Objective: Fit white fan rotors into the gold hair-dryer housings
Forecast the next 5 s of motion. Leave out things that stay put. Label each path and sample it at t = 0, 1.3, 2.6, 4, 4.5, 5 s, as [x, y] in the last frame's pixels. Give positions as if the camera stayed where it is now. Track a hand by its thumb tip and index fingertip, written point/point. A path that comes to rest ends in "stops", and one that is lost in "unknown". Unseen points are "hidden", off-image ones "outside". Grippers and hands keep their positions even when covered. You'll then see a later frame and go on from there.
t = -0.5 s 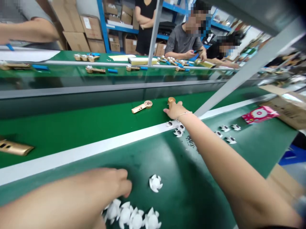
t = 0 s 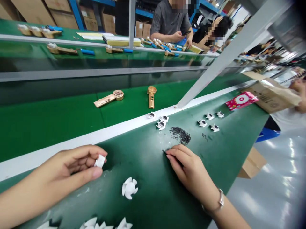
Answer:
gold hair-dryer housing: [109, 99] [109, 99] [107, 168] outside stops
gold hair-dryer housing: [152, 97] [152, 97] [152, 97] [115, 103] [96, 103] [96, 103]
white fan rotor: [100, 161] [72, 169] [40, 179] hidden hidden hidden
left hand: [102, 168]/[106, 157] [77, 176]/[83, 158] [50, 196]/[51, 164] unknown
right hand: [171, 157]/[165, 156] [97, 188]/[63, 182] [75, 196]/[71, 156] [112, 88]/[121, 90] [212, 115]/[218, 109] [213, 117]/[215, 115]

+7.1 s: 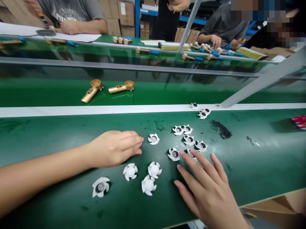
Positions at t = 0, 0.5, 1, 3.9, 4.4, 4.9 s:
white fan rotor: [201, 146] [201, 146] [201, 146] [201, 146] [197, 133] [195, 125]
white fan rotor: [174, 154] hidden hidden [195, 148] stops
white fan rotor: [154, 170] [156, 163] hidden [185, 147] stops
white fan rotor: [149, 185] [149, 185] [147, 179] [192, 163] hidden hidden
white fan rotor: [100, 187] [100, 187] [109, 175] [172, 145] stops
white fan rotor: [131, 172] [132, 157] [133, 144] hidden hidden hidden
left hand: [137, 150]/[143, 146] [131, 165]/[134, 168] [122, 194]/[130, 141] unknown
right hand: [178, 177]/[176, 167] [166, 168]/[160, 168] [143, 187]/[147, 154] [214, 147]/[214, 130] [228, 130]/[221, 132] [213, 125]/[212, 129]

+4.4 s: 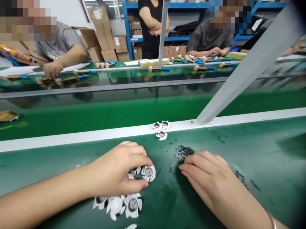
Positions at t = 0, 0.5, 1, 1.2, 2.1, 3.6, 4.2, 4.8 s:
white fan rotor: [149, 172] [149, 159] [148, 160] [148, 160] [145, 142] [148, 131] stops
white fan rotor: [134, 169] [134, 169] [134, 169] [134, 169] [134, 169] [134, 169] [143, 165] [149, 151]
left hand: [146, 183]/[154, 170] [147, 168]/[151, 156] [145, 166]/[145, 163] [146, 166]/[148, 160] [136, 166]/[143, 146] [147, 146]/[151, 133] [138, 168]/[141, 164] [129, 159]/[138, 147]
right hand: [190, 170]/[181, 172] [170, 160]/[168, 168] [148, 157]/[149, 162] [148, 162]/[148, 167] [158, 152]/[149, 145] [158, 154]/[155, 159] [143, 164]/[143, 171] [154, 160]/[148, 155]

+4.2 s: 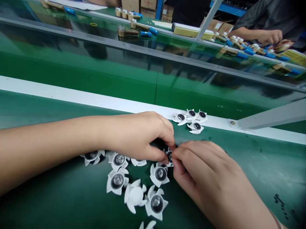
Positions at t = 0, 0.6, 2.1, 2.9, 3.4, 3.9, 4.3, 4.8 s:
white fan rotor: [170, 156] [179, 141] [188, 129] stops
white fan rotor: hidden hidden [170, 159] [170, 160] [185, 142] stops
white fan rotor: [160, 174] [160, 174] [160, 174] [160, 174] [160, 174] [158, 191] [165, 169] [163, 168]
left hand: [167, 160]/[171, 156] [158, 146]/[170, 133] [163, 161]/[169, 163] [162, 161]/[173, 161] [171, 177]/[166, 151] [151, 211]/[169, 185] [162, 175]/[173, 164] [161, 175]/[164, 174]
right hand: [178, 159]/[173, 164] [192, 157]/[181, 147] [177, 164]/[173, 168] [185, 178]/[171, 168] [200, 175]/[192, 178] [192, 176]/[185, 183] [182, 180]/[177, 186] [173, 177]/[168, 179]

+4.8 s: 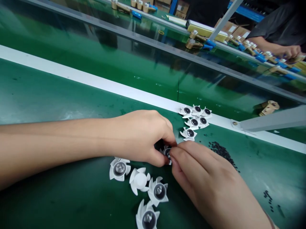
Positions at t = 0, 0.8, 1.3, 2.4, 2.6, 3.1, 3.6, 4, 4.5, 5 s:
gold hair-dryer housing: [268, 108] [268, 108] [268, 108] [268, 108] [268, 108] [219, 92] [221, 98] [217, 138] [194, 137] [191, 139]
white fan rotor: [167, 153] [179, 118] stops
white fan rotor: hidden [142, 145] [152, 149] [151, 151] [150, 150] [151, 150] [158, 139] [163, 115] [171, 126] [170, 130]
left hand: [164, 158]/[168, 157] [182, 119]/[183, 100] [148, 161]/[163, 149] [144, 154]/[160, 144] [143, 154]/[160, 142] [143, 159]/[156, 144] [149, 152]/[156, 140] [176, 133]/[180, 115] [186, 156]/[165, 113] [184, 157]/[164, 123]
right hand: [178, 159]/[170, 162] [219, 145]/[212, 144] [203, 142]/[204, 148] [159, 152]/[155, 156] [158, 157]/[151, 159] [221, 87]/[229, 94] [211, 94]/[208, 99] [185, 154]/[187, 153] [185, 155]/[186, 149] [186, 159]/[182, 152]

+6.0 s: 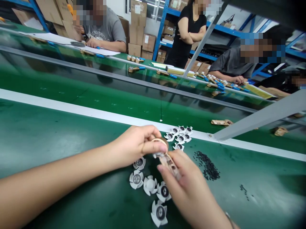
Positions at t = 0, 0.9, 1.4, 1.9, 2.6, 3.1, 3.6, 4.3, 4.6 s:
gold hair-dryer housing: [165, 156] [184, 118] stops
gold hair-dryer housing: [221, 122] [221, 122] [221, 122] [221, 122] [221, 122] [221, 122] [176, 111] [183, 157] [179, 156]
white fan rotor: [158, 150] [180, 111] stops
white fan rotor: hidden [146, 142] [147, 143] [159, 153] [162, 151] [156, 154] [158, 146] [168, 147] [168, 150]
left hand: [166, 142]/[160, 140] [153, 148]/[149, 140] [144, 150]/[150, 143] [159, 165]/[161, 156] [164, 163]/[165, 151] [155, 163]/[160, 156] [160, 161]/[158, 143] [170, 167]/[186, 139] [168, 165]/[186, 141]
right hand: [165, 162]/[166, 166] [200, 175]/[193, 175] [186, 156]/[185, 163] [165, 150]/[163, 156] [171, 152]/[166, 153] [169, 162]/[160, 161] [181, 112]/[182, 110] [174, 171]/[175, 136] [171, 171]/[173, 135]

